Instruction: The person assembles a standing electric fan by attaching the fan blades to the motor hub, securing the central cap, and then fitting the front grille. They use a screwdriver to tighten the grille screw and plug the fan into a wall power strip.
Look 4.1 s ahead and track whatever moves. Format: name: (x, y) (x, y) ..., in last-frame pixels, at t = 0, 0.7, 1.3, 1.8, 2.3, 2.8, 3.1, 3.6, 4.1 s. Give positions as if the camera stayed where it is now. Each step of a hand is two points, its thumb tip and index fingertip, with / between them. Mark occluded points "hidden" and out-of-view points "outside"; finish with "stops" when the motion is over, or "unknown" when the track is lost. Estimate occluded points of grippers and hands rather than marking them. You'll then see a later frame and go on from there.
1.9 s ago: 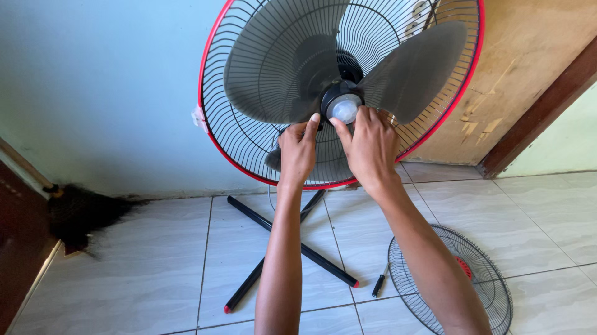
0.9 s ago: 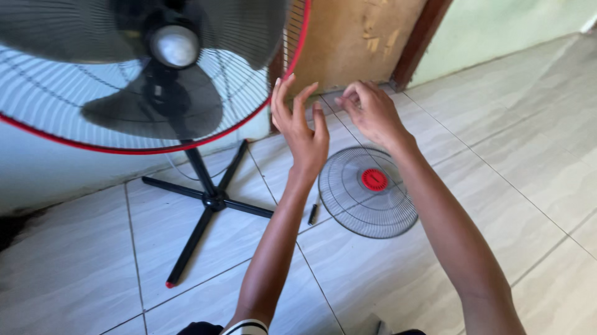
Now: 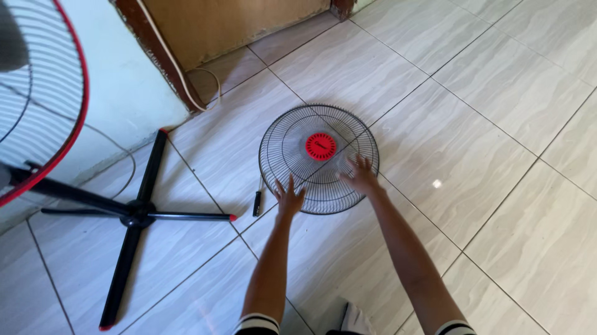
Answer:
black wire front fan grille with red badge: (320, 156) (338, 171) (345, 176) (349, 171) (349, 180) (243, 147) outside hidden outside
left hand: (305, 188)/(287, 173) (336, 238)/(322, 221) (304, 153)/(290, 145) (302, 148)/(284, 149) (302, 161)/(277, 152) (190, 176)/(120, 145) outside unknown
right hand: (336, 179)/(345, 158) (380, 177)/(382, 174) (394, 180)/(406, 177) (393, 179)/(404, 175) (391, 180)/(410, 175) (336, 109)/(359, 78) (220, 97)/(243, 9) outside outside

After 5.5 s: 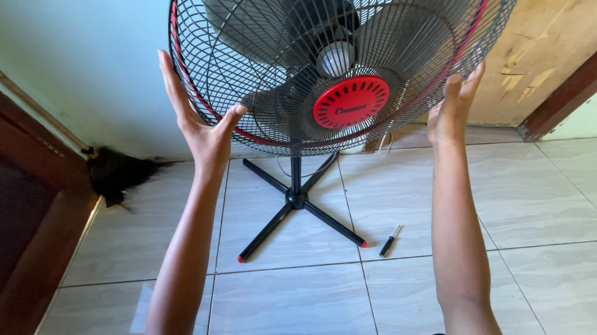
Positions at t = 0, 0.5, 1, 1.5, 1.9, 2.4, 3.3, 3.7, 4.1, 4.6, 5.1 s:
black wire front fan grille with red badge: (345, 73) (342, 71) (343, 70) (343, 69) (338, 70) (338, 68) (340, 69) (340, 72) (339, 77) (337, 78) (333, 76)
left hand: (249, 108)/(164, 65) (185, 91)/(163, 57) (177, 78)/(169, 50) (172, 70)/(172, 50) (164, 68)/(170, 51) (227, 81)/(169, 50) (226, 81)/(151, 48) (221, 88)/(149, 54) (219, 96)/(151, 59) (219, 93)/(153, 59) (213, 90)/(157, 53)
right hand: (454, 81)/(483, 50) (465, 74)/(472, 53) (468, 75)/(477, 58) (467, 74)/(474, 48) (460, 70)/(473, 48) (457, 69)/(454, 53) (470, 62)/(473, 41) (471, 64)/(484, 36) (474, 66)/(489, 40) (469, 68)/(484, 40) (478, 70)/(482, 44)

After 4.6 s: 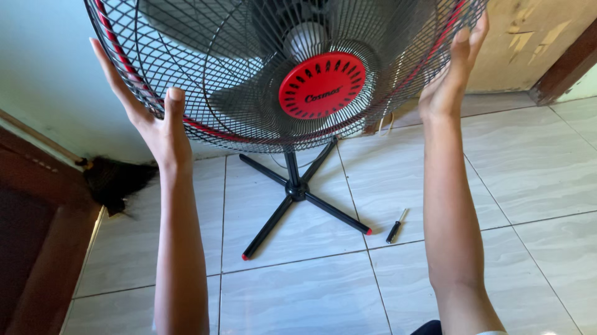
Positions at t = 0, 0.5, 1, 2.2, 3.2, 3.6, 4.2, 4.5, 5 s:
left hand: (180, 92)/(101, 59) (170, 89)/(104, 52) (123, 89)/(102, 47) (123, 68)/(129, 57) (106, 65)/(119, 68) (106, 67)/(126, 45) (110, 70)/(131, 48) (128, 88)/(115, 54) (182, 100)/(110, 61)
right hand: (463, 36)/(480, 1) (474, 38)/(478, 7) (477, 31)/(463, 8) (478, 37)/(450, 12) (458, 53)/(476, 18) (459, 65)/(489, 31) (451, 61)/(478, 27) (454, 64)/(485, 30) (455, 57)/(483, 21)

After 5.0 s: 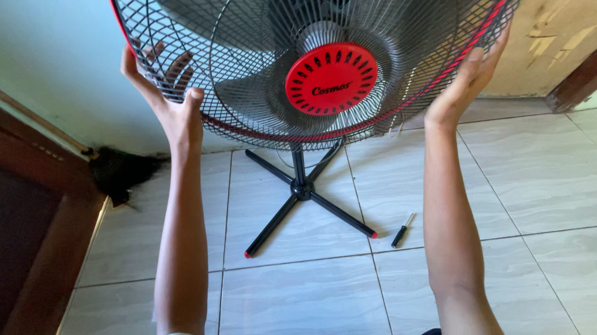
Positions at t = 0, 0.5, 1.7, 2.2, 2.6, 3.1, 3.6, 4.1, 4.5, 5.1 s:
black wire front fan grille with red badge: (326, 58) (326, 48) (326, 19) (326, 22) (325, 20) (327, 23) (329, 23) (323, 34) (322, 38) (311, 32)
left hand: (199, 89)/(130, 48) (201, 81)/(133, 41) (204, 78)/(140, 37) (207, 72)/(145, 41) (202, 69)/(140, 39) (207, 78)/(148, 36) (210, 91)/outside (199, 93)/outside (199, 96)/outside (194, 93)/outside
right hand: (479, 53)/(510, 16) (483, 44)/(513, 6) (509, 33)/outside (493, 32)/(501, 11) (493, 27)/(487, 13) (493, 27)/(486, 14) (491, 22)/outside outside outside outside

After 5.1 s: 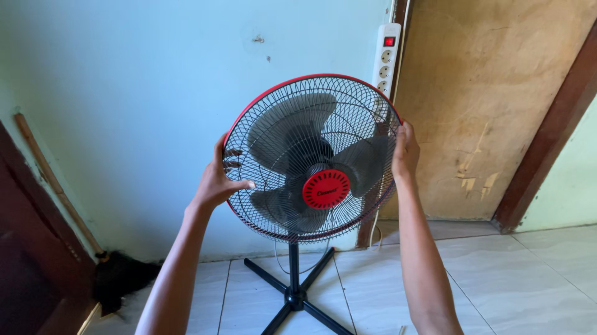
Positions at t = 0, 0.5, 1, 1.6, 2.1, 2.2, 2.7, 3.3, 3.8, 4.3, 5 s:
left hand: (261, 190)/(230, 134) (258, 184)/(226, 142) (259, 183)/(228, 143) (262, 185)/(225, 145) (285, 161)/(248, 109) (289, 152)/(253, 99) (309, 139)/(287, 79) (315, 128)/(289, 71) (310, 121)/(278, 64) (272, 101)/(251, 88) (260, 125)/(239, 129)
right hand: (403, 129)/(401, 121) (392, 114)/(389, 111) (390, 112)/(386, 112) (393, 114)/(389, 114) (393, 109)/(384, 100) (376, 106)/(382, 95) (303, 82)/(303, 79) (289, 81)/(299, 64) (295, 84)/(303, 56) (336, 75)/(344, 58) (372, 92)/(376, 78)

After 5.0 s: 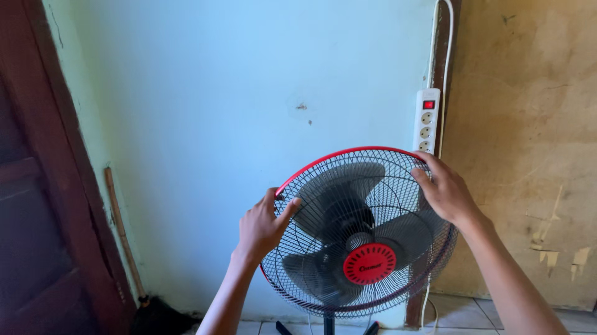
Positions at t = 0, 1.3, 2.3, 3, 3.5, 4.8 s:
black wire front fan grille with red badge: (362, 242) (351, 239) (351, 240) (352, 249) (337, 283) (337, 283)
left hand: (299, 200)/(279, 200) (270, 252)/(250, 235) (274, 314)/(274, 298) (251, 281)/(254, 264) outside outside
right hand: (413, 169)/(415, 153) (441, 230)/(435, 216) (399, 294)/(381, 280) (434, 260)/(435, 245) outside outside

